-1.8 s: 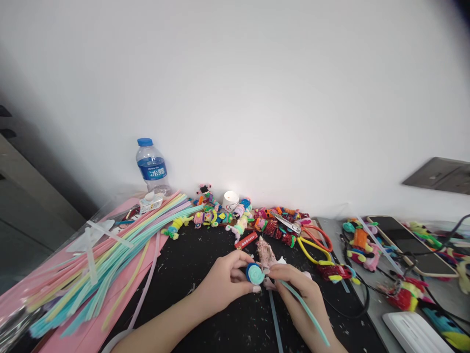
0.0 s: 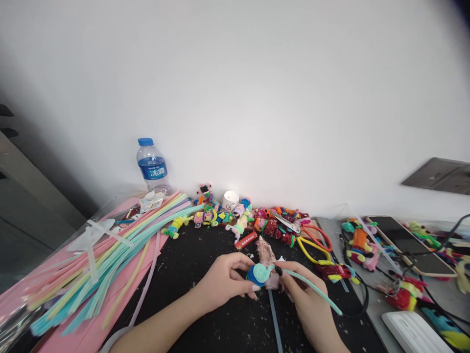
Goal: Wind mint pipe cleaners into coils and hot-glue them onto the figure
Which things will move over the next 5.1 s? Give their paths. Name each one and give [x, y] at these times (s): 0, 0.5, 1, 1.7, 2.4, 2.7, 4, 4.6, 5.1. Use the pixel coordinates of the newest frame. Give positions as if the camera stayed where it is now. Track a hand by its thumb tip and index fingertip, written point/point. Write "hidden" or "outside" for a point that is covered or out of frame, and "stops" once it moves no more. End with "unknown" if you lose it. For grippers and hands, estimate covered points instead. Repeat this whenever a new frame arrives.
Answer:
mint pipe cleaner with coiled end: [261, 273] [270, 264] [266, 268] [244, 248] [243, 246] [246, 250] [245, 250] [242, 247] [241, 244]
blue and green pipe cleaner figure: [253, 276] [248, 266] [245, 268] [243, 262] stops
pink hot glue gun: [269, 258] [269, 258] [269, 258] [270, 268] [293, 260] [286, 263] stops
left hand: [259, 291]/[257, 272] [247, 277]/[249, 261] [254, 281]/[252, 253] [243, 249]/[239, 246] [241, 246]/[238, 241] [243, 249]/[242, 246] [243, 250]/[242, 246] [240, 247]/[239, 242] [239, 246]/[237, 242]
right hand: [279, 271]/[273, 268] [287, 265]/[283, 261] [283, 266]/[287, 284] [291, 277]/[278, 254] [281, 269]/[279, 262] [275, 271]/[274, 261] [276, 270]/[276, 271] [277, 269]/[274, 264] [276, 271]/[273, 265]

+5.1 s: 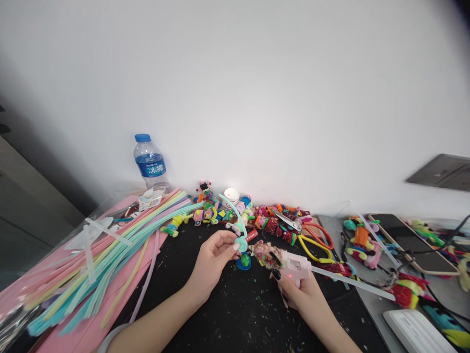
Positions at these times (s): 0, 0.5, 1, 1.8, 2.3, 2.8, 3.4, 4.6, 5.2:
mint pipe cleaner with coiled end: [242, 243] [237, 238] [238, 239] [269, 296] [269, 300] [265, 301] [263, 289] [256, 270] [256, 267]
pink hot glue gun: [286, 261] [286, 262] [274, 261] stops
left hand: [239, 245]/[237, 241] [235, 240]/[232, 235] [236, 241]/[233, 236] [262, 294]/[271, 294] [263, 283]/[270, 295] [265, 298]/[269, 298] [265, 285]/[263, 280] [255, 265]/[254, 261] [254, 264]/[252, 258]
right hand: [277, 270]/[274, 264] [277, 273]/[272, 266] [285, 276]/[277, 255] [282, 276]/[280, 285] [281, 272]/[284, 292] [277, 275]/[281, 296] [280, 279]/[289, 301] [276, 284]/[277, 307] [269, 289]/[265, 304]

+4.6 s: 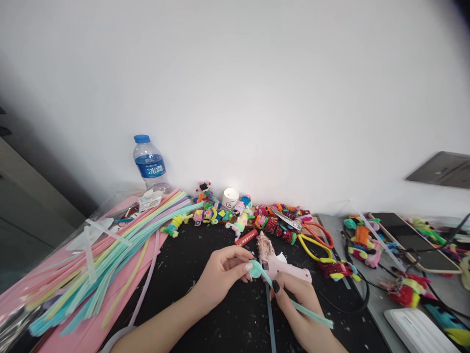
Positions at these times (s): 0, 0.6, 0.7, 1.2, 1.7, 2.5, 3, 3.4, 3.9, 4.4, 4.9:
left hand: [255, 265]/[253, 261] [253, 263]/[252, 257] [253, 263]/[253, 258] [255, 265]/[254, 259] [256, 267]/[255, 261] [255, 265]/[253, 262] [256, 262]/[251, 262] [255, 262]/[249, 258] [255, 264]/[251, 263] [257, 267]/[250, 269] [260, 274]/[253, 277]
right hand: [275, 284]/[277, 306] [269, 288]/[265, 304] [268, 288]/[265, 305] [265, 289]/[262, 305] [265, 290]/[262, 306] [268, 283]/[255, 284] [271, 281]/[257, 279] [271, 283]/[262, 285] [268, 285]/[259, 289] [267, 284]/[260, 291] [265, 286]/[259, 297]

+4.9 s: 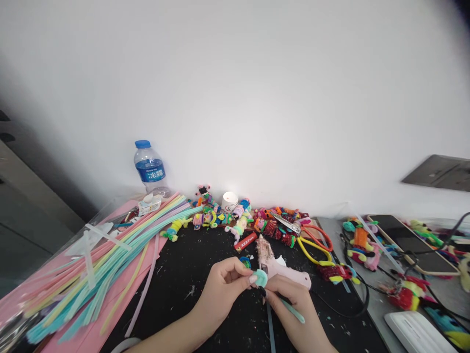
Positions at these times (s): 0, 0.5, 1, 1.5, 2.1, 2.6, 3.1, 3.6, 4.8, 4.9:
mint pipe cleaner with coiled end: [261, 278] [263, 280] [264, 279] [263, 275] [265, 271] stops
left hand: [259, 277]/[252, 280] [260, 279]/[253, 284] [259, 282]/[255, 287] [259, 281]/[258, 283] [259, 278]/[257, 271] [255, 269]/[248, 284] [247, 256]/[248, 272] [244, 257]/[246, 257] [243, 262]/[250, 264] [249, 268]/[253, 260]
right hand: [265, 290]/[258, 301] [262, 288]/[263, 307] [263, 285]/[258, 287] [266, 279]/[264, 292] [268, 276]/[267, 291] [268, 276]/[266, 284] [268, 276]/[264, 284] [267, 276]/[266, 285] [268, 277]/[268, 292] [267, 277]/[269, 293]

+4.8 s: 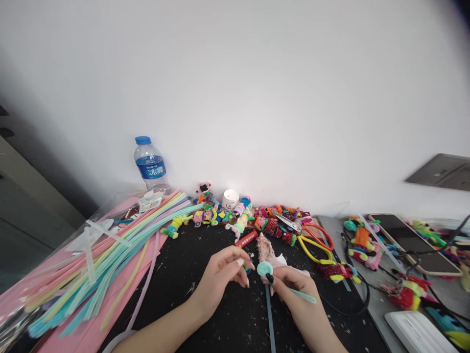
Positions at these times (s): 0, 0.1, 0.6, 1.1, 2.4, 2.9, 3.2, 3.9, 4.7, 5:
mint pipe cleaner with coiled end: [265, 270] [264, 269] [259, 275] [261, 272] [258, 281] [258, 281] [258, 278] [258, 275] [266, 265] [265, 266]
left hand: [244, 260]/[251, 262] [250, 266]/[254, 257] [257, 278]/[258, 265] [260, 284]/[257, 260] [261, 283]/[260, 274] [262, 285]/[260, 275] [262, 284]/[258, 268] [260, 284]/[255, 265] [246, 254]/[242, 248] [238, 248]/[241, 249]
right hand: [269, 275]/[269, 290] [268, 275]/[269, 291] [263, 281]/[262, 292] [274, 272]/[271, 287] [267, 277]/[268, 296] [267, 276]/[268, 296] [271, 276]/[265, 276] [265, 281]/[260, 281] [272, 272]/[267, 270] [272, 271]/[268, 276]

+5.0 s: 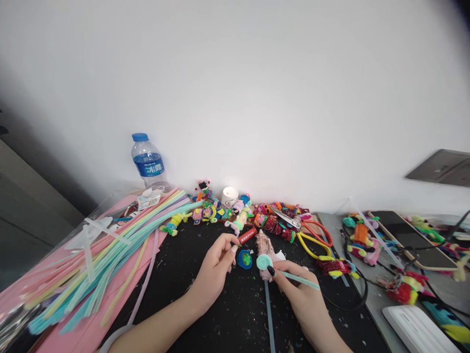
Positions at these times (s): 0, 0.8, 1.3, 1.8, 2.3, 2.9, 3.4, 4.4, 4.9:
mint pipe cleaner with coiled end: [264, 263] [262, 264] [257, 270] [257, 271] [256, 275] [257, 280] [260, 280] [241, 244] [242, 246]
pink hot glue gun: [269, 253] [269, 253] [269, 253] [269, 253] [269, 253] [269, 253] [269, 253] [291, 259] [286, 259]
left hand: [237, 245]/[240, 246] [241, 245]/[240, 242] [255, 276]/[259, 260] [260, 272]/[256, 260] [261, 278]/[259, 272] [263, 283]/[259, 277] [265, 287]/[261, 278] [241, 242]/[238, 238] [242, 245]/[241, 241]
right hand: [271, 268]/[267, 273] [270, 269]/[265, 274] [264, 276]/[261, 282] [265, 275]/[263, 288] [263, 279]/[261, 293] [268, 278]/[270, 293] [282, 267]/[277, 284] [276, 268]/[273, 266] [274, 269]/[270, 266]

